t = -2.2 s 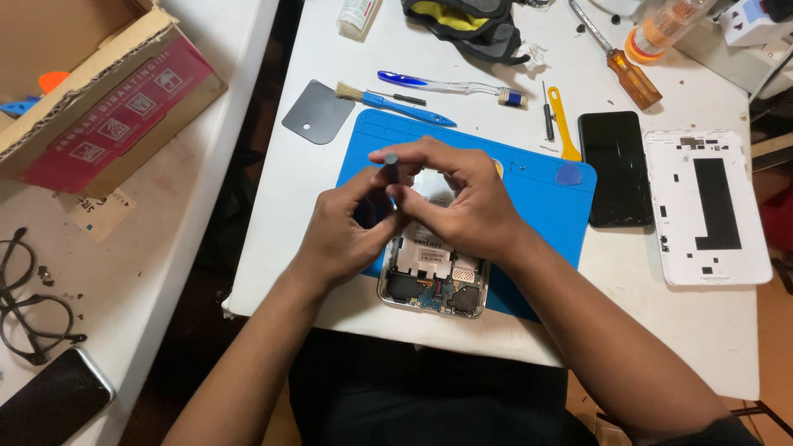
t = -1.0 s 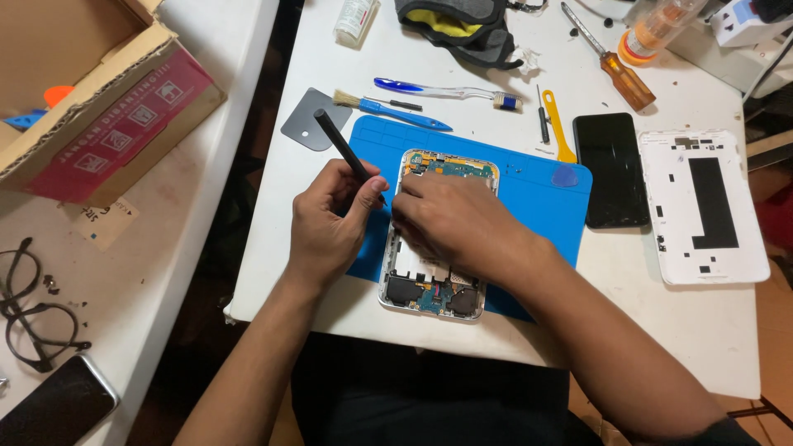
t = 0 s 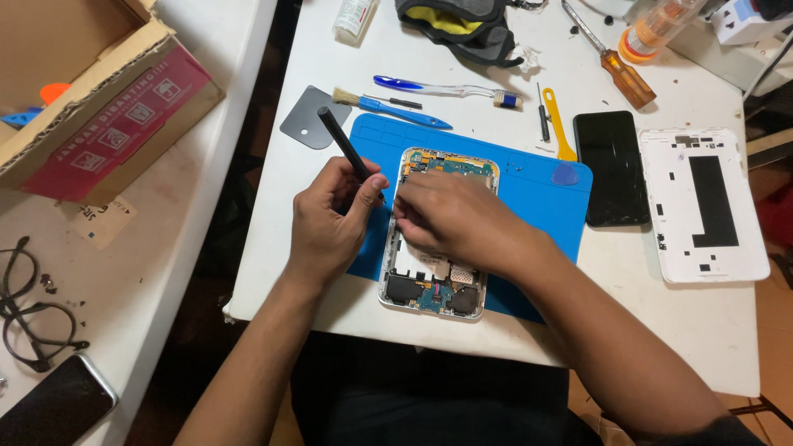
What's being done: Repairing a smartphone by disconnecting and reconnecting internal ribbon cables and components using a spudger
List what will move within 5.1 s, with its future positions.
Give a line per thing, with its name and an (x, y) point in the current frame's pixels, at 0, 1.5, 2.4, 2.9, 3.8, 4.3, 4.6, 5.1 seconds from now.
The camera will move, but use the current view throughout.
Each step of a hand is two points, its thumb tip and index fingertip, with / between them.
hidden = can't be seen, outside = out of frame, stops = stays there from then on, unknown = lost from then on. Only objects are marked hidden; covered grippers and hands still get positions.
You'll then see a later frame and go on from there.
right hand: (398, 220)/(397, 204) (401, 217)/(401, 207) (401, 211)/(395, 202) (410, 185)/(414, 193) (409, 200)/(413, 203) (401, 212)/(404, 212) (495, 161)/(493, 158) (539, 146)/(533, 147)

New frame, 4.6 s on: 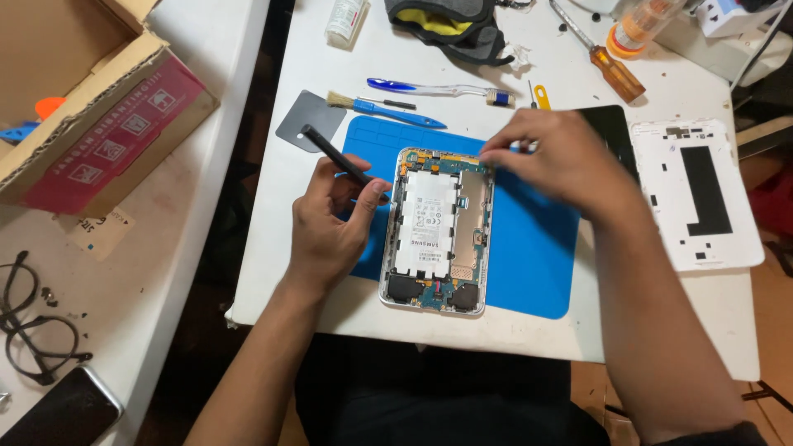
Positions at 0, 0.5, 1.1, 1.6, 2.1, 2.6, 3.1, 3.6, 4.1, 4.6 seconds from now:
black precision screwdriver: (342, 161) (339, 162) (355, 213) (368, 230) (391, 248) (385, 268) (382, 262) (383, 255) stops
left hand: (377, 181)/(367, 169) (370, 183)/(365, 172) (376, 235)/(363, 195) (381, 248)/(377, 209) (392, 261)/(411, 239) (385, 268)/(401, 267) (402, 266)/(396, 263) (403, 265)/(392, 252) (399, 261)/(398, 259) (395, 267)/(384, 264)
right hand: (489, 158)/(487, 156) (532, 142)/(527, 143) (419, 278)/(410, 260) (414, 280)/(400, 264) (422, 269)/(405, 259) (374, 285)/(377, 270) (380, 275)/(372, 255) (385, 253)/(368, 242) (379, 261)/(363, 237) (371, 268)/(364, 238)

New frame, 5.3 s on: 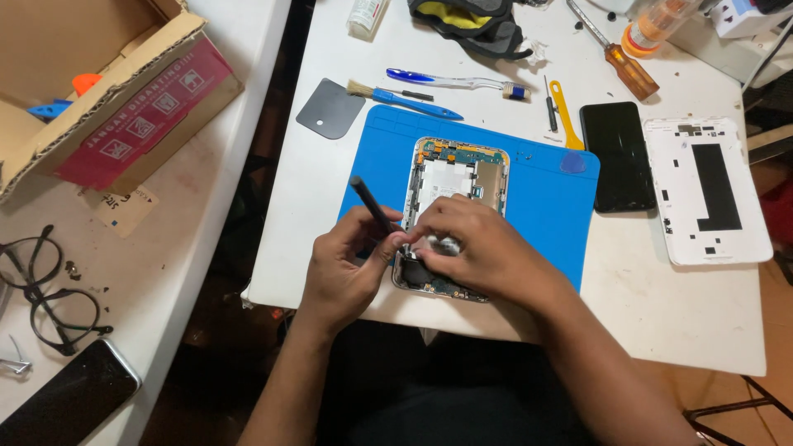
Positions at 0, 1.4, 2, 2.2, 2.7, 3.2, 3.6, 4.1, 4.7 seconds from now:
black precision screwdriver: (378, 212) (382, 229) (345, 218) (340, 217) (341, 219) (337, 214) (355, 222) (351, 215) (355, 213)
left hand: (402, 233)/(400, 215) (413, 243)/(397, 241) (391, 229)/(375, 223) (384, 221)/(370, 218) (387, 223)/(372, 220) (382, 220)/(360, 206) (390, 228)/(370, 222) (385, 221)/(368, 218) (387, 218)/(371, 215)
right hand: (421, 250)/(412, 241) (425, 220)/(403, 208) (406, 257)/(408, 254) (417, 239)/(413, 238) (529, 145)/(523, 137) (524, 149)/(514, 138) (436, 236)/(417, 218) (431, 242)/(410, 230) (430, 240)/(417, 235)

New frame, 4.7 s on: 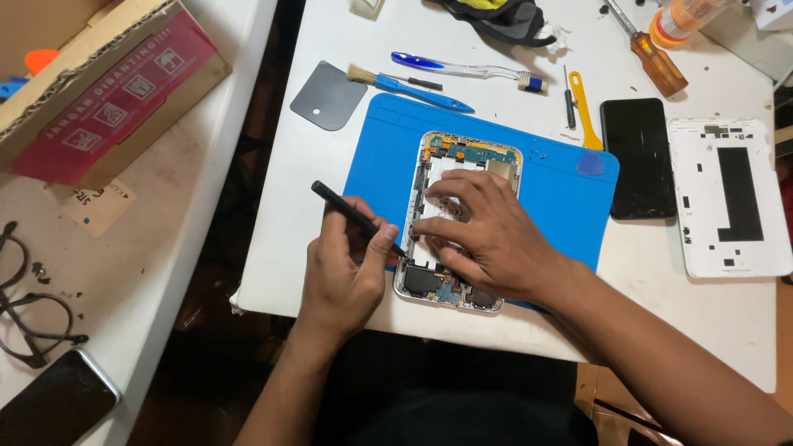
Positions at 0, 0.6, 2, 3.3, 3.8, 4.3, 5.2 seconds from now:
black precision screwdriver: (357, 217) (355, 213) (369, 213) (434, 246) (456, 256) (471, 260) (474, 268)
left hand: (392, 224)/(375, 219) (388, 222)/(372, 213) (428, 243)/(385, 236) (447, 251)/(441, 223) (473, 266)/(478, 226) (473, 269)/(493, 256) (482, 273)/(475, 271)
right hand: (438, 245)/(423, 238) (438, 250)/(421, 242) (500, 179)/(479, 155) (505, 177)/(476, 160) (490, 185)/(469, 177) (513, 303)/(503, 231) (469, 294)/(471, 257)

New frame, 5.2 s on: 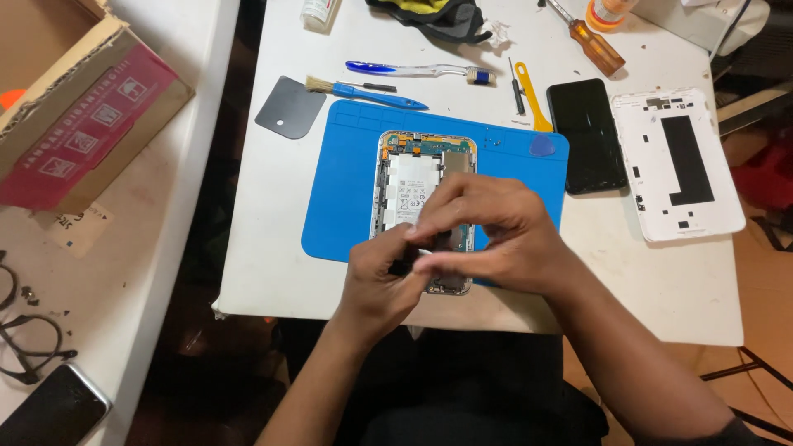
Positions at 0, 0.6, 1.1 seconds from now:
black precision screwdriver: (424, 249) (438, 241) (434, 247)
left hand: (438, 255)/(432, 254) (440, 257)/(445, 244) (442, 259)/(441, 243)
right hand: (414, 270)/(409, 235) (443, 238)/(426, 226) (429, 259)/(423, 236)

